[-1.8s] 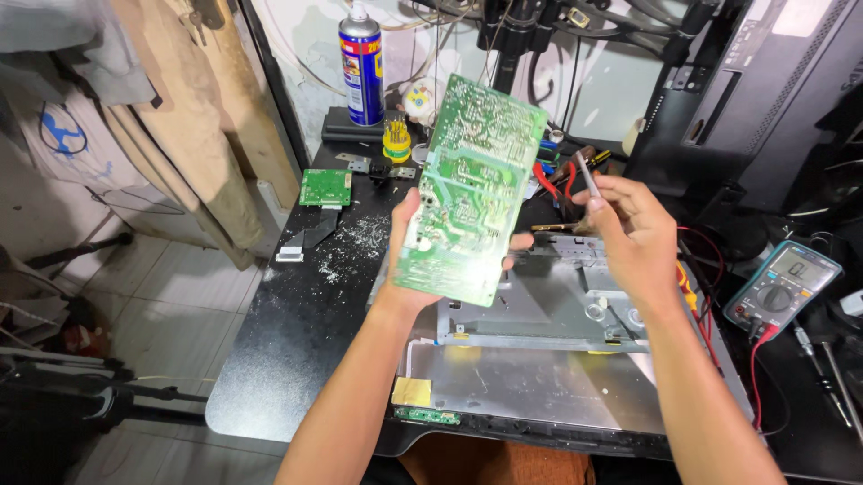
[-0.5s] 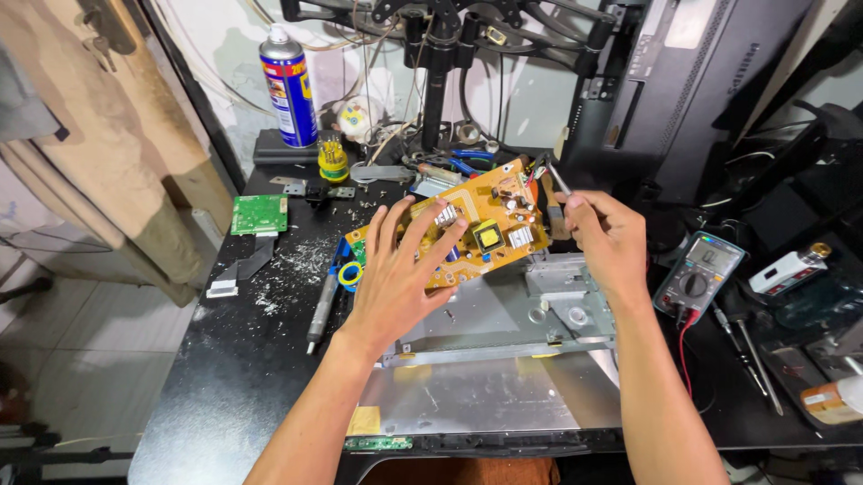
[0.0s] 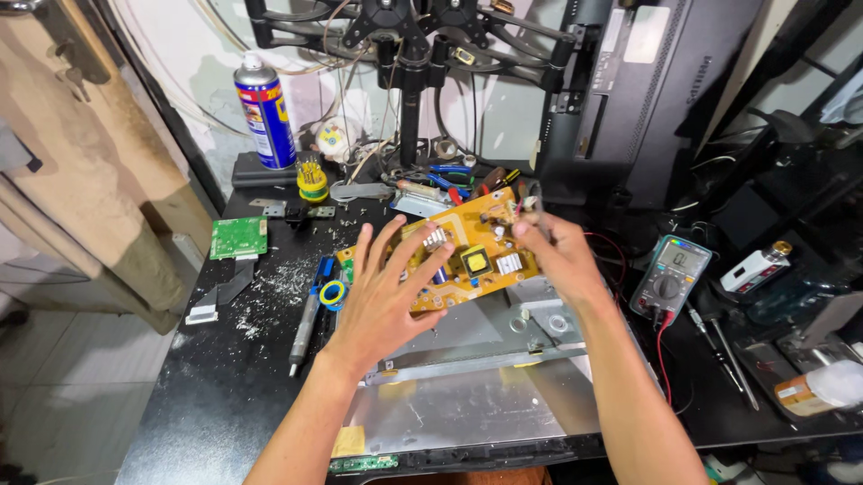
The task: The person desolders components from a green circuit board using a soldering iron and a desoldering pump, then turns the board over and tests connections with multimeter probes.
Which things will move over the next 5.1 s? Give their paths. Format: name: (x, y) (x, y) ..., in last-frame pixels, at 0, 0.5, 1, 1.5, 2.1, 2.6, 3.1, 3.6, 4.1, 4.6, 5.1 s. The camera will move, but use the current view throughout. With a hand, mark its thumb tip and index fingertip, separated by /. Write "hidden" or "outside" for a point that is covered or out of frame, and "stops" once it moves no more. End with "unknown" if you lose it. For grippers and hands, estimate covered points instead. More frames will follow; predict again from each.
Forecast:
orange and green circuit board: (442, 256) (438, 182) (376, 195) (376, 204) (393, 210) (392, 208) (383, 208) (386, 206) (385, 206) (396, 208) (400, 208)
metal tweezers: (531, 213) (539, 209) (460, 239) (462, 255) (474, 283) (473, 283) (468, 278) (471, 277) stops
left hand: (441, 315)/(449, 245) (390, 244)/(324, 214) (375, 237)/(367, 210) (332, 229)/(348, 206) (346, 230)/(368, 213) (345, 233)/(367, 216) (339, 233)/(360, 215) (343, 232)/(363, 216) (343, 231)/(362, 217) (352, 231)/(372, 220) (358, 234)/(375, 217)
right hand: (521, 223)/(516, 230) (516, 209)/(502, 212) (437, 243)/(442, 240) (473, 255)/(465, 259) (474, 287)/(468, 283) (463, 285)/(469, 295) (441, 279)/(460, 280) (440, 279)/(457, 281) (444, 277)/(458, 281) (451, 275)/(466, 269) (449, 279)/(464, 278)

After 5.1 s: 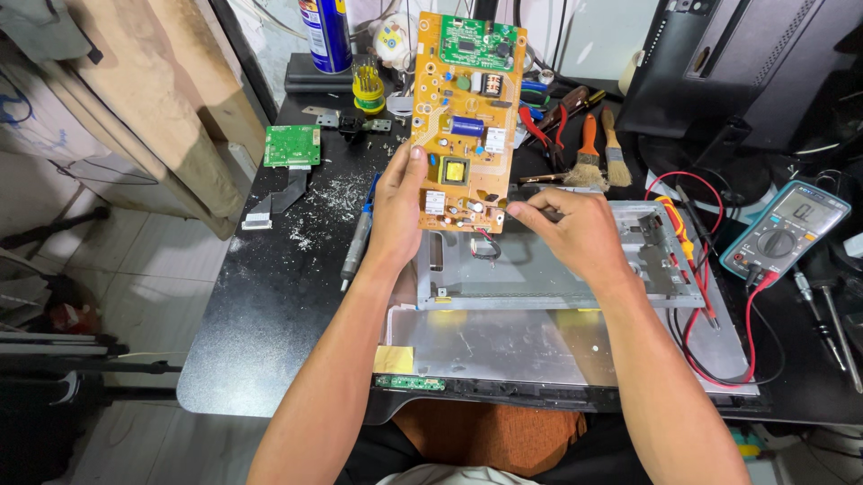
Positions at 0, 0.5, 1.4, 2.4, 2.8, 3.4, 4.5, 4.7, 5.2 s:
orange and green circuit board: (467, 124) (454, 124) (551, 216) (538, 208) stops
metal tweezers: (545, 210) (550, 202) (606, 148) (627, 166) stops
left hand: (417, 151)/(437, 133) (406, 146)/(427, 132) (487, 219)/(510, 217) (498, 215)/(500, 216) (496, 217)/(499, 216) (499, 219)/(503, 216) (495, 219)/(501, 215) stops
right hand: (513, 212)/(529, 212) (525, 198)/(534, 195) (619, 139)/(594, 175) (653, 141)/(619, 182) (658, 142)/(622, 182) stops

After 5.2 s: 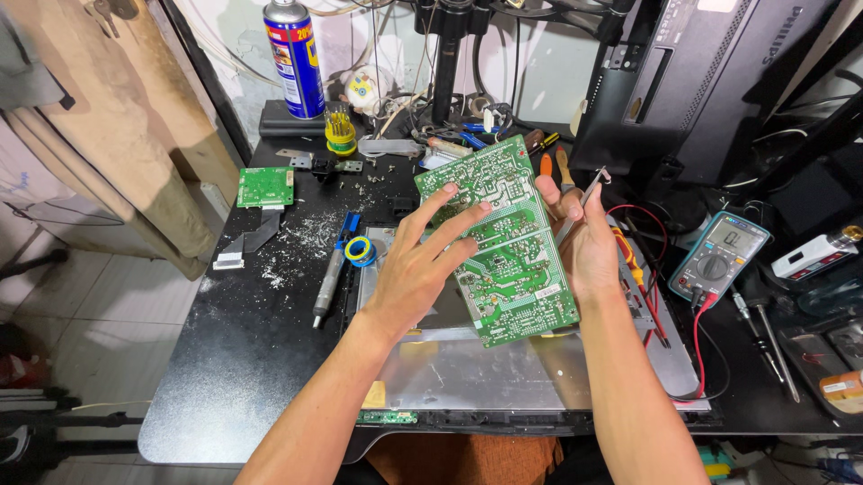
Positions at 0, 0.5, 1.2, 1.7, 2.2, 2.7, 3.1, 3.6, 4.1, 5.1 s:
orange and green circuit board: (499, 240) (498, 243) (446, 217) (432, 238) stops
metal tweezers: (581, 205) (580, 204) (567, 209) (564, 210) (555, 213) (525, 232) (556, 280) (558, 284) (554, 282) (565, 295)
left hand: (459, 253)/(466, 250) (461, 255)/(466, 249) (423, 219)/(425, 208) (405, 228)/(403, 228) (399, 222)/(390, 221) (430, 220)/(431, 206) (472, 292)/(472, 290) (467, 300)/(468, 289) (492, 266)/(490, 247) (484, 233)/(488, 222)
right hand: (603, 182)/(578, 220) (600, 180)/(575, 217) (589, 181)/(565, 210) (584, 178)/(562, 212) (568, 182)/(552, 215) (513, 210)/(501, 242) (526, 225)/(532, 253) (530, 225)/(536, 254) (531, 228)/(538, 258) (531, 274)/(530, 270)

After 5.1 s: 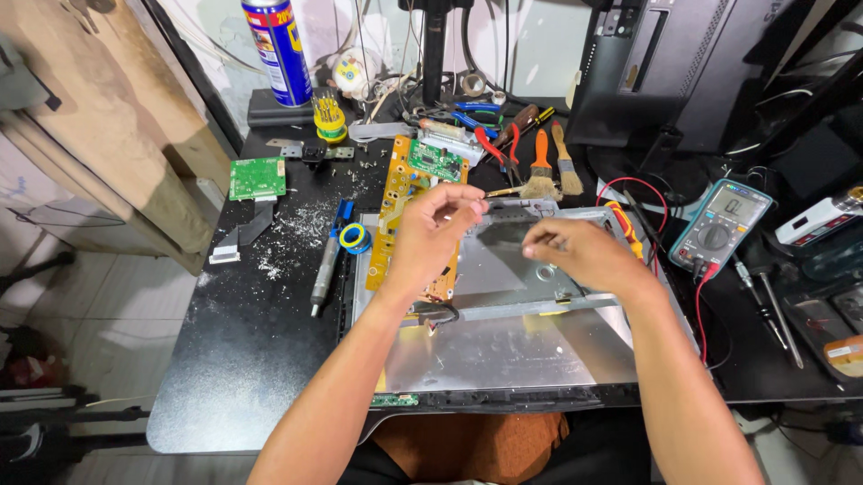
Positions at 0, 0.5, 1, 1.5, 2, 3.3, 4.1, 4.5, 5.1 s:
metal tweezers: (566, 269) (525, 268) stops
red and black multimeter probes: (653, 256) (653, 256) (653, 256) (653, 256) (653, 256) (653, 256) (648, 244) (621, 199) (637, 211)
tiny electronic component: (483, 203) (495, 206) (507, 231) (510, 232) (510, 224) (557, 222) (556, 227) (558, 231) (550, 232)
left hand: (477, 210)/(481, 198) (488, 213)/(493, 199) (502, 229)/(507, 220) (504, 235)/(508, 226) (502, 237)/(508, 221) (548, 227)/(553, 212) (551, 231)/(552, 220) stops
right hand: (528, 250)/(528, 246) (525, 272)/(528, 261) (513, 247)/(514, 213) (517, 244)/(520, 223) (543, 237)/(547, 206) (650, 209)/(648, 200) (614, 209)/(620, 208) (586, 189)/(593, 175) (612, 167)/(621, 168)

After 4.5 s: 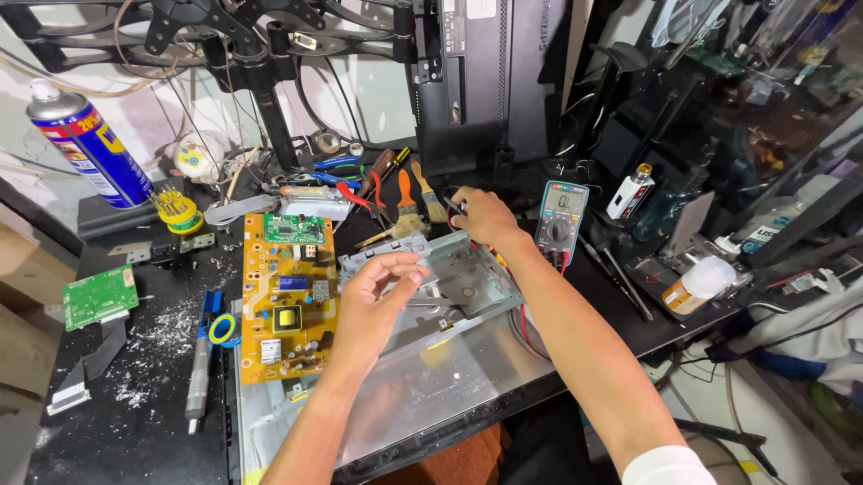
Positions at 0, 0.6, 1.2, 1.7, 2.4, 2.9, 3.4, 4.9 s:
red and black multimeter probes: (472, 224) (489, 230) (429, 234) (412, 244) (393, 250) (404, 264) stops
tiny electronic component: (423, 269) (417, 273) (398, 263) (407, 276) (380, 260) (377, 257) stops
left hand: (416, 276)/(416, 260) (417, 277)/(420, 265) (392, 267)/(397, 260) (403, 276)/(406, 269) (378, 261)/(380, 254) (371, 259)/(375, 251) (364, 258)/(369, 249) (364, 260)/(365, 254)
right hand: (452, 218)/(455, 203) (467, 193)/(477, 191) (467, 186)/(462, 199) (458, 210)/(446, 212) (416, 239)/(424, 222) (423, 250)/(415, 245) (429, 246)/(416, 234) (428, 248)/(415, 230)

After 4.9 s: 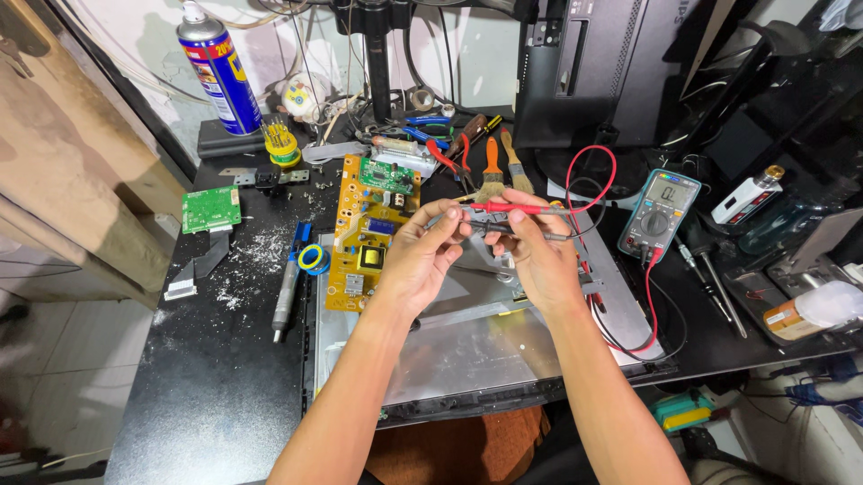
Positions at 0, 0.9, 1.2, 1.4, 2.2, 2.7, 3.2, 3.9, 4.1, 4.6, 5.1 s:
red and black multimeter probes: (512, 217) (508, 222) (502, 220) (501, 218) (503, 219) (502, 220) (503, 221) (505, 220) (501, 222) (550, 196) (583, 218)
tiny electronic component: (462, 210) (461, 214) (457, 211) (455, 211) (456, 211) (456, 212) (455, 215) (457, 214) (457, 216) (446, 195) (429, 207)
left hand: (452, 214)/(453, 209) (454, 218)/(461, 206) (450, 219)/(456, 207) (448, 216)/(452, 207) (449, 216)/(453, 208) (448, 216)/(453, 208) (449, 217)/(453, 209) (450, 220)/(454, 210) (449, 218)/(453, 208) (433, 211)/(438, 200) (424, 213)/(431, 201)
right hand: (519, 214)/(508, 194) (513, 219)/(502, 205) (508, 217)/(496, 206) (505, 215)/(493, 205) (506, 216)/(494, 207) (505, 216)/(494, 207) (506, 215)/(493, 208) (506, 216)/(494, 208) (503, 215)/(491, 208) (564, 185)/(553, 175) (558, 192)/(559, 196)

